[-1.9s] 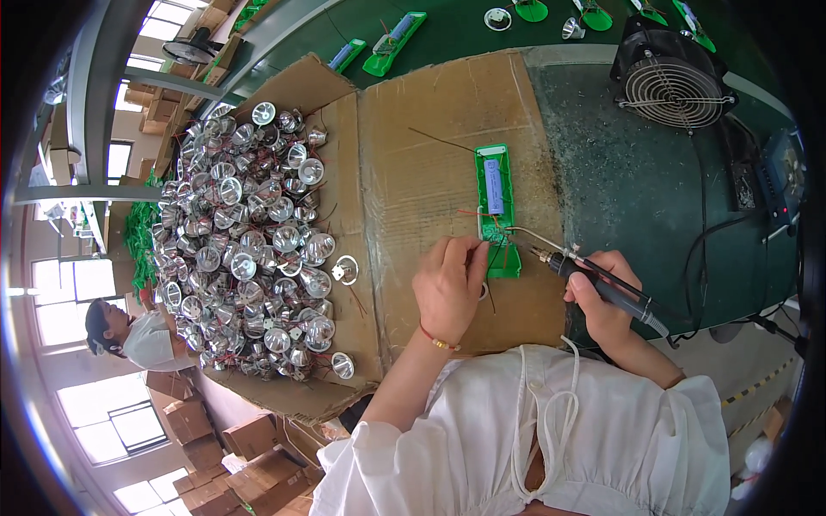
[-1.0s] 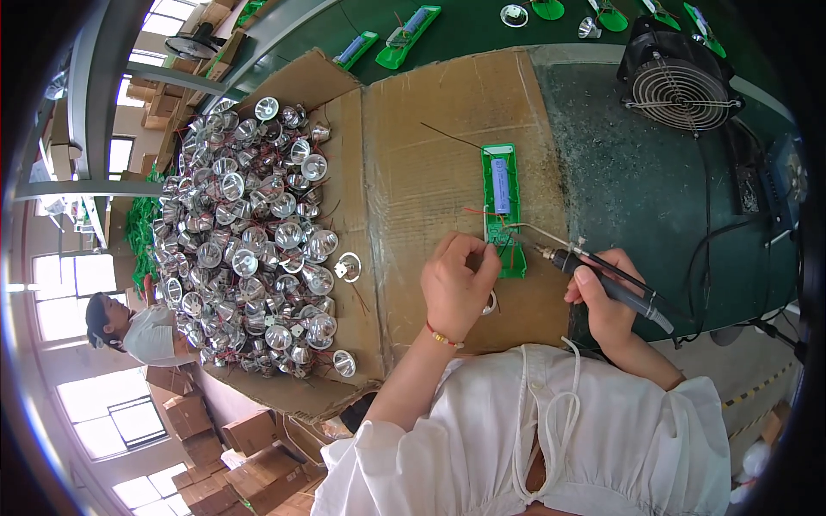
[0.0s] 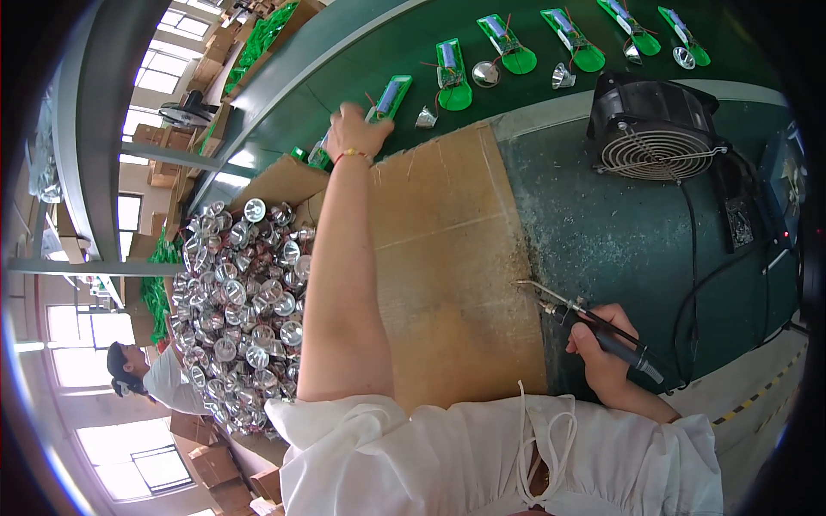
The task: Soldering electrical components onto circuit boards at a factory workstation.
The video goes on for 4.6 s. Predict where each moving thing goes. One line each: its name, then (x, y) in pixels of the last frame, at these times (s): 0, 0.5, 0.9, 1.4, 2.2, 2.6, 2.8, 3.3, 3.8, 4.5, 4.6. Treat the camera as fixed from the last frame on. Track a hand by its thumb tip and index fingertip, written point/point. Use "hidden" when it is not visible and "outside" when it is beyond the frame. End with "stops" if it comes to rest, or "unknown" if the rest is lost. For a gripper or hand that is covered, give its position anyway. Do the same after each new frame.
soldering iron with solder feeder: (610, 339) (614, 320) (615, 318) (617, 322) (618, 325) (570, 352) (561, 343) (563, 343) (581, 341) (569, 348) (568, 348)
green housing with battery and circuit board: (388, 102) (445, 275) (453, 291) stops
silver reflector cup with wires: (337, 374) (337, 374) (337, 374) (337, 374) (378, 366) (402, 361) (408, 352) (411, 345) (413, 350) stops
left hand: (387, 119)/(364, 111) (477, 315)/(435, 291) (397, 403)/(341, 407) (353, 315)/(304, 317) (413, 320)/(410, 318) (445, 318)/(443, 319) (452, 314)/(448, 319) (451, 312)/(447, 318) (441, 323)/(431, 320) (447, 325)/(444, 324) (448, 325)/(445, 325)
right hand: (577, 324)/(585, 320) (588, 305)/(591, 302) (586, 303)/(590, 301) (586, 305)/(589, 305) (592, 309)/(597, 304) (540, 344)/(552, 331) (526, 335)/(537, 326) (529, 334)/(540, 324) (548, 328)/(559, 319) (538, 338)/(547, 329) (537, 339)/(546, 330)

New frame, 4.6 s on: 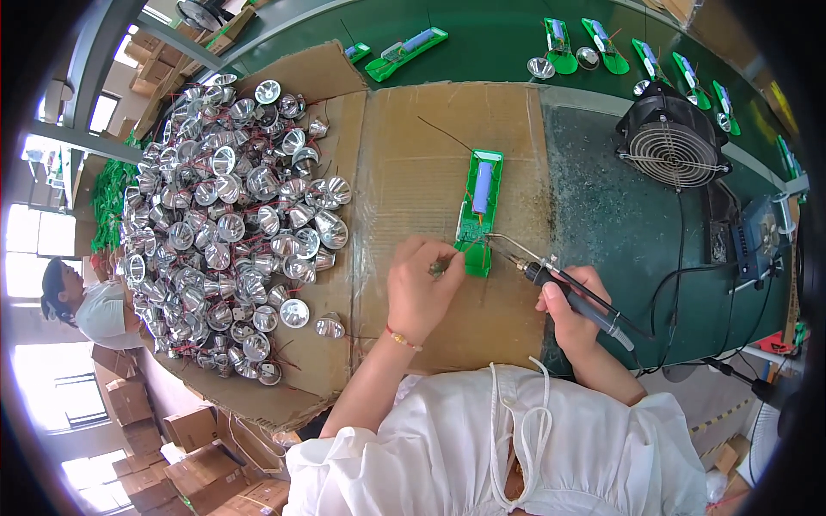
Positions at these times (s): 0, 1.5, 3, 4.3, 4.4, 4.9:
soldering iron with solder feeder: (577, 298) (618, 301) (620, 293) (563, 300) stops
green housing with battery and circuit board: (478, 213) (484, 211) (548, 45) stops
silver reflector cup with wires: (439, 266) (443, 254) (527, 74) stops
left hand: (455, 255)/(452, 254) (452, 253)/(446, 251) (408, 324)/(383, 303) (457, 261)/(446, 267) stops
right hand: (549, 284)/(557, 278) (598, 283)/(603, 277) (597, 270)/(599, 266) (529, 287)/(539, 284) stops

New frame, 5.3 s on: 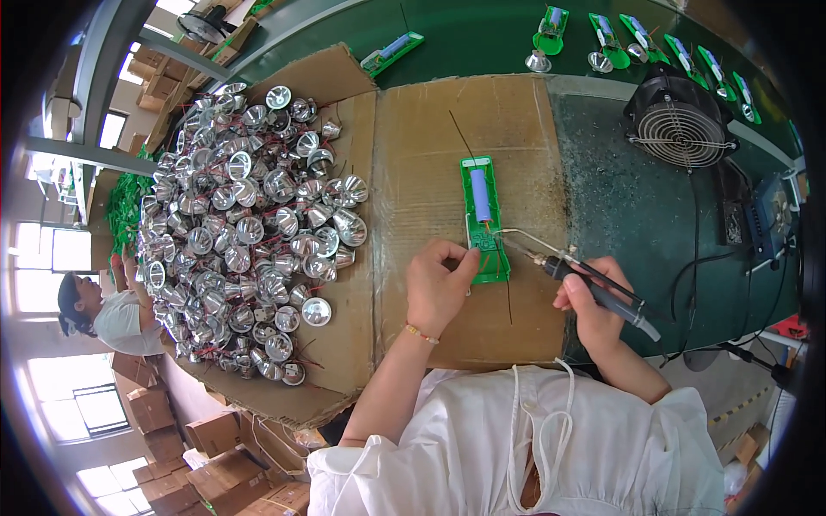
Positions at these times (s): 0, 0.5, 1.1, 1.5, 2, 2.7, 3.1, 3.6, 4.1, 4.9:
soldering iron with solder feeder: (598, 292) (606, 295) (586, 296) (605, 292) (626, 289) (634, 287) (628, 281) (596, 262) (599, 260) (627, 252)
green housing with battery and circuit board: (484, 219) (484, 219) (484, 219) (484, 219) (480, 217) (501, 84) (498, 168) (499, 179) (499, 179) (507, 155)
silver reflector cup with wires: hidden (451, 283) (461, 268) (463, 268) (464, 268) (493, 113) (473, 238) (485, 253) (485, 241) (500, 230)
left hand: (473, 250)/(465, 261) (470, 266)/(465, 256) (484, 259)/(477, 259) (483, 259)/(477, 260) (479, 261)/(473, 261) (485, 115)/(482, 113) (486, 252)/(483, 246) (493, 218)/(486, 217) (495, 216)/(486, 217) (496, 201)/(488, 203)
right hand: (569, 275)/(576, 272) (578, 278)/(583, 277) (554, 282)/(563, 280) (579, 275)/(584, 271) (603, 269)/(608, 265) (603, 270)/(610, 267) (605, 263)/(611, 259) (564, 248)/(574, 243) (567, 247)/(576, 241) (603, 234)/(610, 227)

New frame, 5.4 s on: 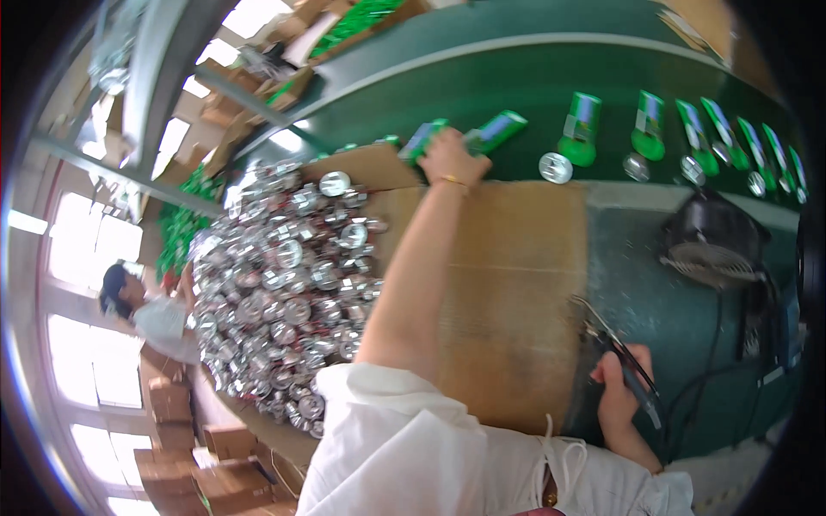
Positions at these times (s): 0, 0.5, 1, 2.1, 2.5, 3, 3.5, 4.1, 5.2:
soldering iron with solder feeder: (629, 374) (646, 351) (657, 341) (655, 336) (656, 339) (657, 345) (639, 351) (636, 334) (638, 333)
green housing with battery and circuit board: (490, 134) (472, 316) (481, 340) stops
left hand: (475, 153)/(453, 132) (502, 348)/(476, 323) (502, 395)/(490, 369) (500, 395)/(490, 372) (501, 395)/(491, 373) (498, 394)/(490, 374) (493, 392)/(488, 374) (495, 385)/(488, 367) (498, 386)/(490, 366)
right hand: (607, 354)/(615, 351) (631, 335)/(630, 329) (641, 320)/(639, 312) (640, 317)/(638, 308) (641, 319)/(639, 307) (639, 323)/(639, 312) (622, 328)/(625, 320) (621, 316)/(625, 305) (620, 315)/(624, 307)

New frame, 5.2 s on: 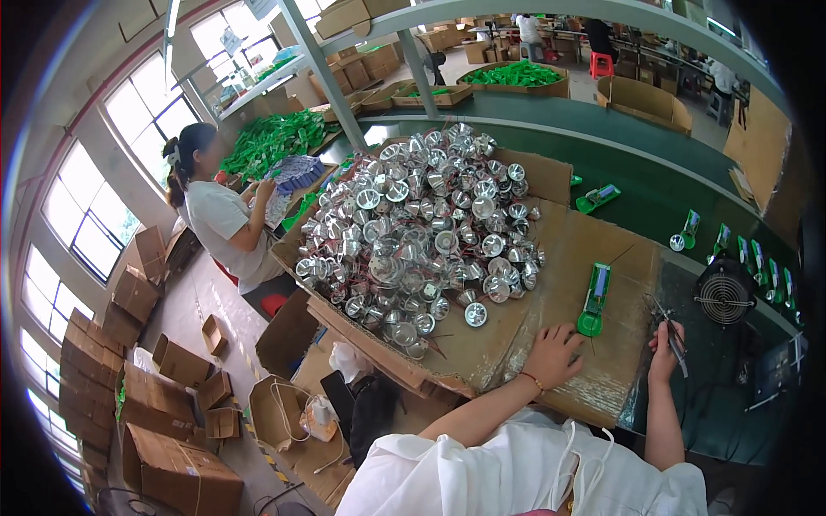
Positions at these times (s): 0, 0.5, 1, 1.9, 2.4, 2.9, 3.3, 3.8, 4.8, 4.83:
soldering iron with solder feeder: (672, 338) (670, 346) (669, 346) (667, 346) (668, 347) (671, 346) (674, 355) (668, 379) (642, 376) (643, 377)
silver reflector cup with wires: hidden hidden hidden hidden hidden hidden hidden (561, 273) (568, 364) (568, 364)
left hand: (580, 355)/(581, 335) (577, 358)/(579, 338) (575, 357)/(575, 338) (571, 356)/(572, 338) (567, 354)/(569, 337) (565, 320)/(561, 308) (572, 323)/(565, 316) (551, 266)/(549, 264) (581, 338)/(577, 337) (581, 338)/(577, 337)
right hand: (665, 321)/(665, 321) (662, 325)/(662, 324) (660, 324)/(659, 324) (659, 324)/(659, 325) (658, 322)/(657, 323) (663, 321)/(661, 322) (665, 332)/(663, 332) (654, 364)/(657, 361) (625, 364)/(630, 364) (626, 364)/(630, 364)

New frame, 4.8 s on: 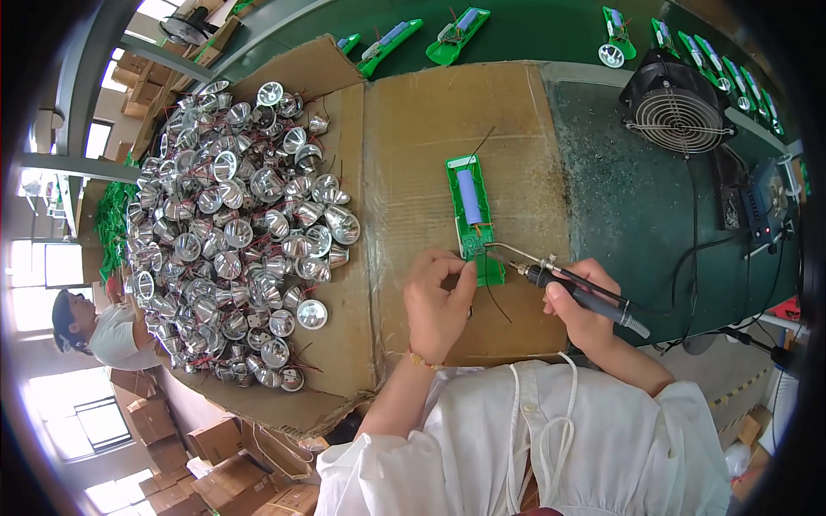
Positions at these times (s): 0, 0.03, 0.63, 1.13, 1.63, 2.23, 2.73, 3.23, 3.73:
soldering iron with solder feeder: (585, 294) (587, 295) (590, 295) (595, 294) (585, 285) (583, 285) (591, 289) (601, 290) (613, 285)
silver reflector cup with wires: (466, 311) (466, 311) (466, 310) (464, 312) (455, 313) (449, 313) (452, 307) (456, 301) (457, 301)
right hand: (551, 285)/(560, 278) (552, 284)/(560, 277) (556, 282)/(565, 277) (567, 279)/(572, 272) (553, 270)/(558, 267) (545, 273)/(555, 270) (557, 279)/(566, 275) (573, 276)/(579, 269) (589, 269)/(590, 265)

